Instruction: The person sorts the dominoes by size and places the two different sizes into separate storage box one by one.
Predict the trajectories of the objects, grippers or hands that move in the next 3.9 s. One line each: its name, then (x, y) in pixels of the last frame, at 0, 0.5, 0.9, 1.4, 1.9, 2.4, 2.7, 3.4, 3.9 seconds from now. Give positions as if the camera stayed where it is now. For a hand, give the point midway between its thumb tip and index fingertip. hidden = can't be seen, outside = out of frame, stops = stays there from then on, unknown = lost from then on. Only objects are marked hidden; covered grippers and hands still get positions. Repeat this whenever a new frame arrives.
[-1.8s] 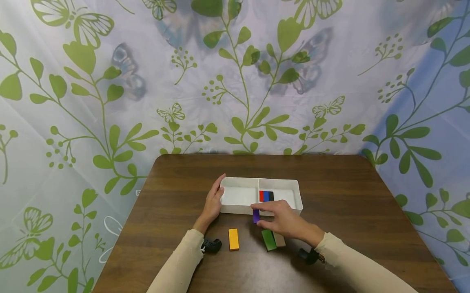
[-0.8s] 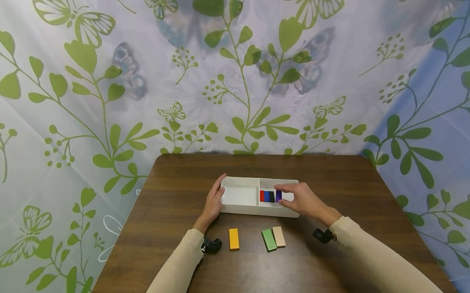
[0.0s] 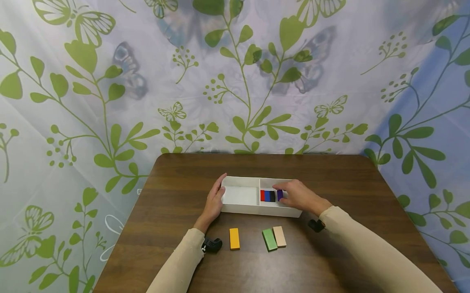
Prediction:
left hand: (227, 181) (228, 181) (228, 181) (228, 181) (225, 179) (219, 181) (218, 195) (229, 223) (233, 233)
right hand: (279, 195) (277, 196) (276, 196) (275, 193) (284, 181) (307, 171) (309, 176) (305, 181) (303, 182)

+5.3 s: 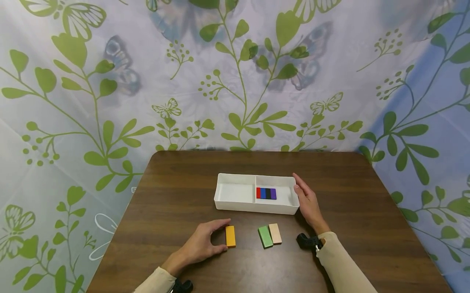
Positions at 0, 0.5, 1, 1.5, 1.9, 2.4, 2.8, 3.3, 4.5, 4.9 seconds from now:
large yellow domino: (231, 236) (231, 236) (230, 235) (227, 225) (226, 210) (229, 194) (237, 190) (244, 190) (250, 194) (250, 193)
left hand: (232, 235) (232, 235) (232, 235) (229, 225) (227, 211) (232, 194) (241, 190) (248, 190) (252, 196) (254, 196)

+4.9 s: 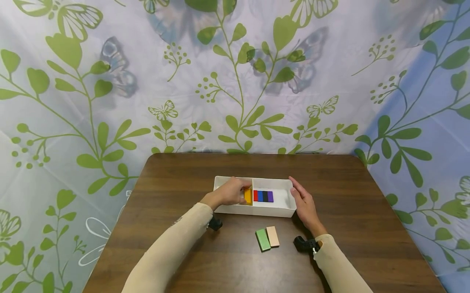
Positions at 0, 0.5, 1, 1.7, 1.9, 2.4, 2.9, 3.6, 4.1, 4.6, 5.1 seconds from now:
left hand: (251, 198) (252, 198) (255, 192) (263, 196) (265, 200) (267, 216) (267, 231) (266, 236) stops

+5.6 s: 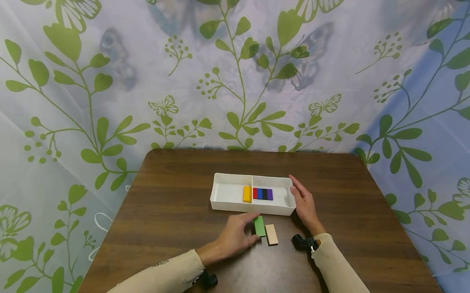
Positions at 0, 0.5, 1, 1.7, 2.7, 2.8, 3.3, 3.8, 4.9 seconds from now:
large green domino: (259, 226) (253, 214) (243, 197) (237, 187) (238, 190) stops
left hand: (263, 226) (256, 214) (247, 197) (241, 188) (242, 190) (243, 190) (243, 191) (244, 193) (248, 188)

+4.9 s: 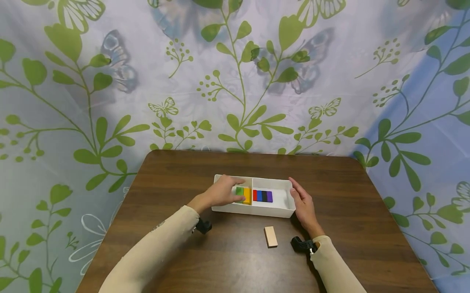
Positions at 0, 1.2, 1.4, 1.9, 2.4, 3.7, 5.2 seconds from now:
large beige wooden domino: (271, 236) (271, 236) (271, 236) (271, 236) (271, 236) (271, 235) (265, 215)
left hand: (248, 191) (269, 213) (271, 220) (273, 227) (274, 233) (276, 235) (269, 216)

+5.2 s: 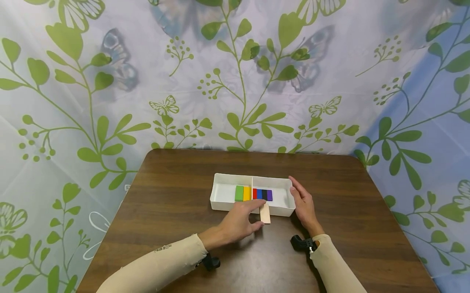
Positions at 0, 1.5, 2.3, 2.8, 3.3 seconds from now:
large beige wooden domino: (264, 213) (231, 187) (231, 189) (231, 192) (231, 193)
left hand: (268, 214) (236, 187) (236, 190) (235, 193) (235, 195)

